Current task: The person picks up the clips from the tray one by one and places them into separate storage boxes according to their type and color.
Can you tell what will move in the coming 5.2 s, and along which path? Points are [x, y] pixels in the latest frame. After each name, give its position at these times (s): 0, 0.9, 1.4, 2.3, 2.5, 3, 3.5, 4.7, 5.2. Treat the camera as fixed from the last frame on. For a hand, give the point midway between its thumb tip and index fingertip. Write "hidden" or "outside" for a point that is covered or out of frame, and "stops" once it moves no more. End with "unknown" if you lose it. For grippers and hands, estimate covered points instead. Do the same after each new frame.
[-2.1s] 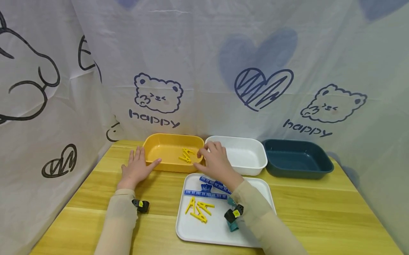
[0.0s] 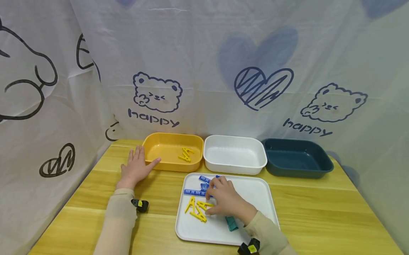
yellow clothespin: [204, 205] [204, 206] [205, 204] [202, 193] [200, 189] [196, 178] [190, 167] [180, 151] [178, 151]
right hand: [205, 204] [208, 207] [209, 203] [205, 194] [203, 190] [199, 179] [193, 169] [182, 153] [180, 153]

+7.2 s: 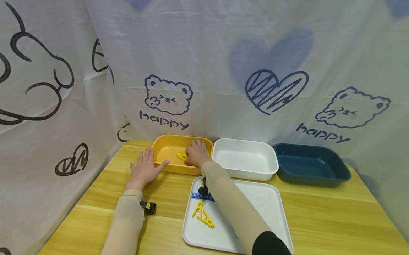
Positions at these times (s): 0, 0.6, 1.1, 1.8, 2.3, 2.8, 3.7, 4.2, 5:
right hand: [186, 158] [186, 156] [186, 156] [188, 156] [192, 159] [195, 165] [206, 183] [206, 198] [208, 219]

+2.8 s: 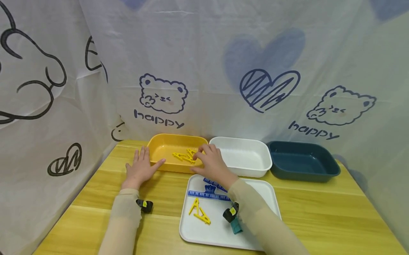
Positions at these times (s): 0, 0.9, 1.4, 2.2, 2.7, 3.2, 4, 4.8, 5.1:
yellow clothespin: [203, 217] [203, 217] [203, 217] [203, 217] [204, 213] [209, 207] [204, 192] [196, 174] [192, 170]
right hand: [191, 163] [202, 180] [202, 195] [204, 216] [207, 212] [211, 205] [206, 191] [198, 175] [195, 170]

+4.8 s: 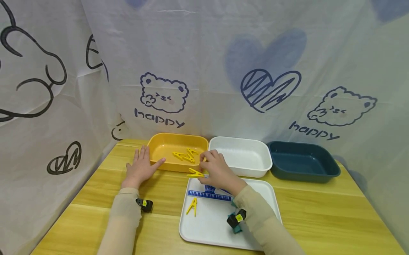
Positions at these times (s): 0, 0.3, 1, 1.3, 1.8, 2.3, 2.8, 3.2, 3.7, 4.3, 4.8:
yellow clothespin: [196, 174] [193, 169] [185, 160] [183, 157] [179, 155] [176, 157] stops
right hand: [198, 174] [195, 169] [188, 160] [186, 157] [182, 156] stops

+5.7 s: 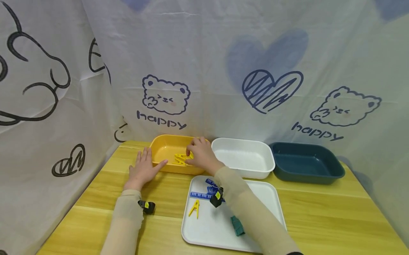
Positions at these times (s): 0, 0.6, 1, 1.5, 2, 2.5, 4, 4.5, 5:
yellow clothespin: [195, 208] [195, 208] [195, 208] [195, 208] [195, 208] [195, 208] [195, 205] [194, 192] [194, 176]
right hand: [186, 157] [188, 168] [190, 176] [193, 187] [195, 196] [196, 200] [198, 200] [197, 189] [196, 174]

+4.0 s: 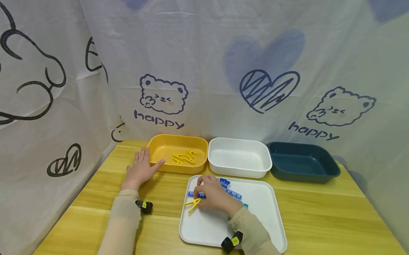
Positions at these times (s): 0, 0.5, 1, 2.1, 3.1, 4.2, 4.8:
yellow clothespin: [193, 204] [192, 192] [192, 175] [186, 154] [181, 147] [179, 149] [179, 150]
right hand: [196, 199] [195, 188] [194, 173] [186, 155] [183, 148] stops

